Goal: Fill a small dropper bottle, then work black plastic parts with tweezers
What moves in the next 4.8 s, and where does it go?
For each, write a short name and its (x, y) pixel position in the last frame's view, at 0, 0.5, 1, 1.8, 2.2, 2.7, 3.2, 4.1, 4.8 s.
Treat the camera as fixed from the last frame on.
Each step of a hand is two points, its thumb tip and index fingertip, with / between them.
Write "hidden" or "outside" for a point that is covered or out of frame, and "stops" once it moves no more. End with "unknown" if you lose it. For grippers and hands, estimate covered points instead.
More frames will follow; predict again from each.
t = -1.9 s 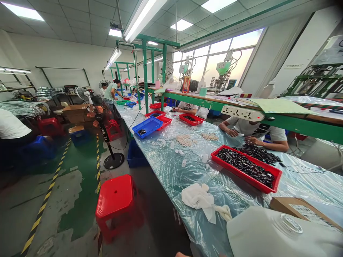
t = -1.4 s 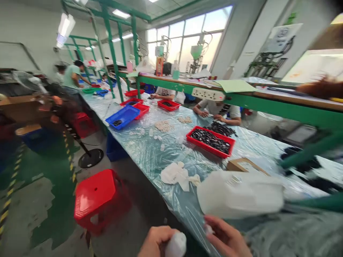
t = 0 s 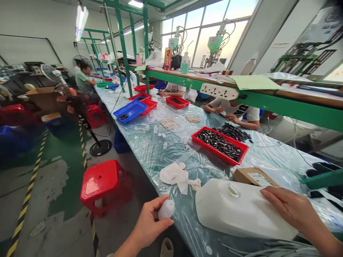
large white plastic jug: (245, 209) (228, 206) (213, 201) (201, 200) (198, 200) (195, 202) (193, 203) (187, 203) (182, 204)
small translucent dropper bottle: (166, 210) (170, 203) (166, 200) (160, 202) (158, 204) (156, 205) (154, 207) (149, 210) (147, 213)
left hand: (173, 221)/(170, 197) (173, 211)/(173, 200) (169, 206)/(169, 192) (162, 210)/(163, 195) (160, 212)/(161, 197) (157, 213)/(158, 199) (155, 216)/(157, 202) (151, 219)/(154, 206) (148, 222)/(151, 208)
right hand: (261, 193)/(260, 194) (219, 191)/(234, 195) (199, 187)/(216, 192) (188, 188)/(205, 193) (183, 189)/(201, 192) (179, 190)/(196, 194) (176, 193)/(194, 195) (169, 202)/(187, 199) (163, 204)/(179, 200)

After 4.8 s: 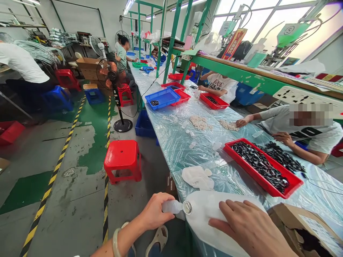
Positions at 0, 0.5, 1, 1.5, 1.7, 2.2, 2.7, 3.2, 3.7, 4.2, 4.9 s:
large white plastic jug: (228, 223) (226, 223) (224, 223) (224, 224) (223, 224) (222, 222) (220, 220) (218, 219) stops
small translucent dropper bottle: (171, 207) (170, 207) (169, 207) (168, 208) (168, 208) (167, 208) (166, 208) (165, 209) (164, 209) stops
left hand: (172, 217)/(176, 204) (170, 217)/(174, 204) (169, 216)/(173, 204) (169, 217)/(172, 204) (168, 217)/(172, 204) (167, 218)/(170, 204) (166, 219)/(170, 205) (165, 218)/(169, 207) (163, 219)/(168, 208) (163, 219)/(167, 207) (162, 219)/(165, 209)
right hand: (213, 217)/(225, 217) (209, 218)/(221, 218) (206, 216)/(218, 216) (205, 217)/(217, 217) (205, 219)/(216, 217) (201, 216)/(212, 215) (198, 215)/(210, 214) (197, 215)/(208, 215) (194, 216)/(205, 217) (193, 215)/(203, 217) (196, 215)/(200, 217)

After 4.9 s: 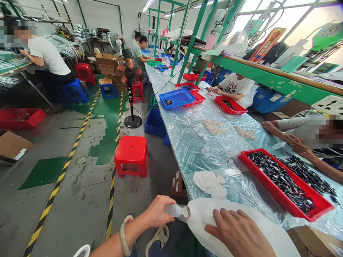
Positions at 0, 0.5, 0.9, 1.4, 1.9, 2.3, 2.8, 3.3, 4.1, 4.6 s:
right hand: (211, 222)/(218, 225) (209, 221)/(215, 224) (203, 215)/(214, 224) (203, 215)/(212, 223) (206, 218)/(212, 225) (206, 220)/(212, 226) (200, 216)/(211, 224) (205, 220)/(211, 225) (206, 221)/(211, 226) (205, 224)/(210, 227)

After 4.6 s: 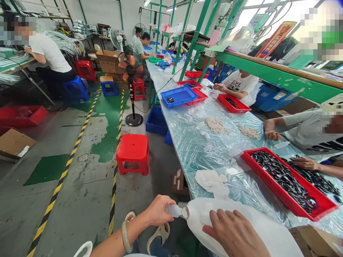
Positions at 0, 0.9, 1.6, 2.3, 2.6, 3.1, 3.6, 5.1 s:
right hand: (209, 223)/(214, 226) (202, 219)/(215, 228) (206, 219)/(213, 226) (208, 221)/(213, 225) (206, 220)/(213, 226) stops

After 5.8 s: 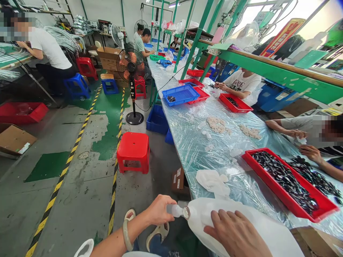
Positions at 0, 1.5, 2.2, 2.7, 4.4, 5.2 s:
large white plastic jug: (237, 231) (252, 240) outside outside outside outside
small translucent dropper bottle: (176, 211) (184, 214) (218, 218) (228, 228) (234, 227) (219, 214)
left hand: (174, 220)/(178, 211) (182, 225)/(188, 216) (227, 237)/(225, 221) (239, 248)/(232, 224) (243, 249)/(241, 227) (223, 228)/(227, 212)
right hand: (211, 223)/(215, 224) (228, 234)/(237, 235) outside outside outside (304, 249)/(312, 249)

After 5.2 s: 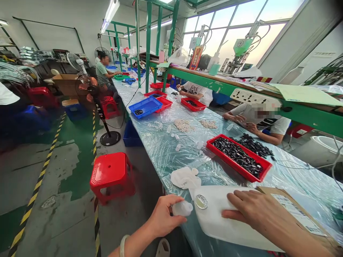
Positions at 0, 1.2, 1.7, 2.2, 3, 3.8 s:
large white plastic jug: (237, 218) (220, 214) (216, 214) (214, 215) (207, 215) (205, 216)
small translucent dropper bottle: (182, 208) (172, 208) (169, 208) (167, 210) (163, 212) (159, 213)
left hand: (185, 221)/(188, 203) (174, 219)/(178, 202) (171, 220)/(175, 204) (169, 221)/(173, 208) (166, 221)/(170, 209) (160, 223)/(165, 211)
right hand: (225, 209)/(236, 207) (203, 204)/(215, 206) (204, 205)/(212, 208) (197, 205)/(208, 207) (193, 208)/(202, 207) (188, 208)/(196, 209)

